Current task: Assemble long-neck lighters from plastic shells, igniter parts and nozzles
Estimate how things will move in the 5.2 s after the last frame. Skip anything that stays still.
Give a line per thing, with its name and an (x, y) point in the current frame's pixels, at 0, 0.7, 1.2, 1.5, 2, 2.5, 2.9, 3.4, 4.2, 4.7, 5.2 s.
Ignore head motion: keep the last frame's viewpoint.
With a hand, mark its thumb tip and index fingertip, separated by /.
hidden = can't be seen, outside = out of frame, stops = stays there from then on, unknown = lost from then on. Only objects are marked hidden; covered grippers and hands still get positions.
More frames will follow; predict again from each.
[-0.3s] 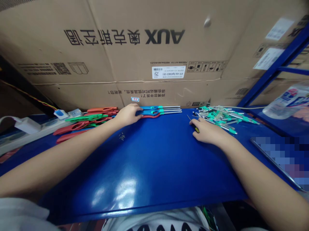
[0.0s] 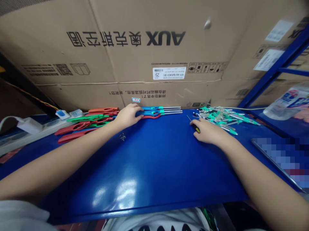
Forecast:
black and yellow screwdriver: (196, 128) (200, 122) (197, 120) (194, 120) (200, 125) stops
green lighter shell half: (87, 118) (94, 111) (98, 106) (101, 103) (162, 141) (162, 145) (161, 144) (159, 143) (158, 144) (165, 131) (163, 155)
green lighter shell half: (87, 119) (94, 112) (98, 107) (101, 104) (162, 143) (162, 148) (160, 147) (158, 147) (157, 148) (156, 144) (156, 144)
left hand: (143, 115)/(143, 112) (101, 117)/(95, 115) unknown
right hand: (196, 132)/(190, 125) (199, 125)/(195, 122) (193, 122)/(193, 120) (190, 119)/(188, 119) (170, 150)/(166, 145) (175, 151)/(174, 151) (173, 150)/(174, 147) (171, 146)/(173, 146) (171, 147)/(172, 146) (176, 130)/(177, 133) (171, 152)/(179, 152)

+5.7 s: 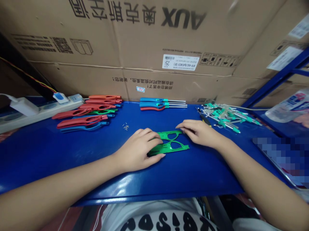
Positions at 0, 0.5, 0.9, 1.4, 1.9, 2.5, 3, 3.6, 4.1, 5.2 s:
green lighter shell half: (168, 148) (165, 142) (163, 139) (162, 139) (160, 139) stops
green lighter shell half: (164, 135) (162, 131) (160, 128) stops
metal nozzle with igniter wires: hidden hidden hidden (220, 112) (222, 105) (178, 129) (177, 131) (176, 139) (177, 140) (178, 143)
left hand: (164, 155)/(163, 145) (158, 146)/(157, 142) (156, 143)/(155, 139) (155, 142)/(155, 138) (152, 142)/(152, 139) (154, 137)/(153, 125) (156, 140)/(155, 134) (155, 137)/(156, 132) (156, 139)/(158, 135) (153, 138)/(160, 136)
right hand: (180, 129)/(176, 131) (183, 124)/(193, 132) (215, 112)/(210, 108) (216, 116)/(217, 116) (216, 106)/(216, 104) (178, 131)/(177, 130) (178, 133)/(176, 132) (177, 141)/(173, 142) (177, 141)/(175, 141) (178, 145)/(173, 142)

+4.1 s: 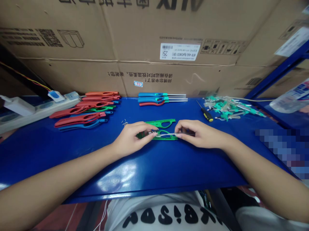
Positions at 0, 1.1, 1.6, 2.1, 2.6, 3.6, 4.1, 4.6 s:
left hand: (156, 134)/(158, 131) (153, 134)/(160, 131) (155, 134)/(157, 133) (155, 135)/(157, 134) (157, 135)/(157, 135) (156, 135)/(158, 136) (156, 134)/(158, 135) (157, 138)/(160, 139)
right hand: (177, 136)/(176, 136) (179, 140)/(173, 137) (180, 143)/(180, 143) (181, 141)/(183, 143) (182, 141)/(183, 146) (172, 139)/(169, 139) (175, 143)/(171, 144) (169, 138)/(169, 138)

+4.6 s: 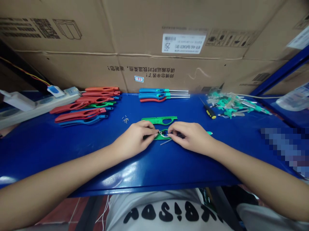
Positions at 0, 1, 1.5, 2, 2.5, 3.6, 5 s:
left hand: (158, 135)/(161, 135) (160, 141)/(164, 135) (160, 143)/(159, 139) (156, 143)/(156, 142) (156, 143)/(155, 142) (156, 142)/(165, 135) (154, 142)/(166, 136)
right hand: (170, 135)/(170, 135) (170, 133)/(170, 136) (173, 137)/(168, 134) (172, 140)/(167, 135) (171, 141)/(165, 135) (174, 140)/(168, 138) (175, 138)/(174, 136)

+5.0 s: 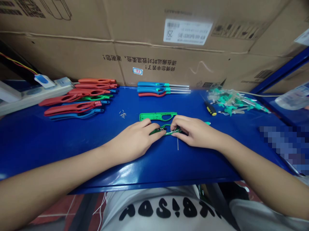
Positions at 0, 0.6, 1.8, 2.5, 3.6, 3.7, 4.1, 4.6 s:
metal nozzle with igniter wires: (178, 131) (178, 131) (178, 131) (178, 131) (186, 129) stops
small teal plastic trigger: hidden hidden hidden hidden hidden (230, 107) (204, 108) (188, 117)
right hand: (174, 135)/(173, 132) (175, 135)/(174, 133) (174, 134)/(174, 131) (174, 134)/(174, 135) (225, 107)/(230, 106) (226, 109)/(232, 108) (203, 105)/(204, 107) (192, 116)/(194, 117)

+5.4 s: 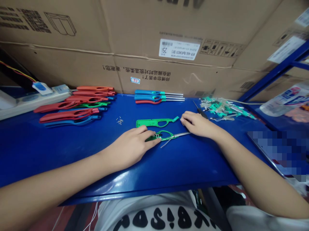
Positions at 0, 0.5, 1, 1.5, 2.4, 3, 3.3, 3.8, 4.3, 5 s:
small teal plastic trigger: (176, 119) (174, 116) (182, 117) (179, 116) (165, 134) (163, 136) stops
right hand: (181, 119)/(184, 125) (178, 120)/(171, 116) (181, 115)/(184, 114) (182, 121)/(183, 116) (170, 134)/(170, 136) (169, 136)/(169, 139) (169, 137)/(170, 140) (170, 138)/(167, 141) (169, 139)/(170, 141) (170, 139)/(167, 140)

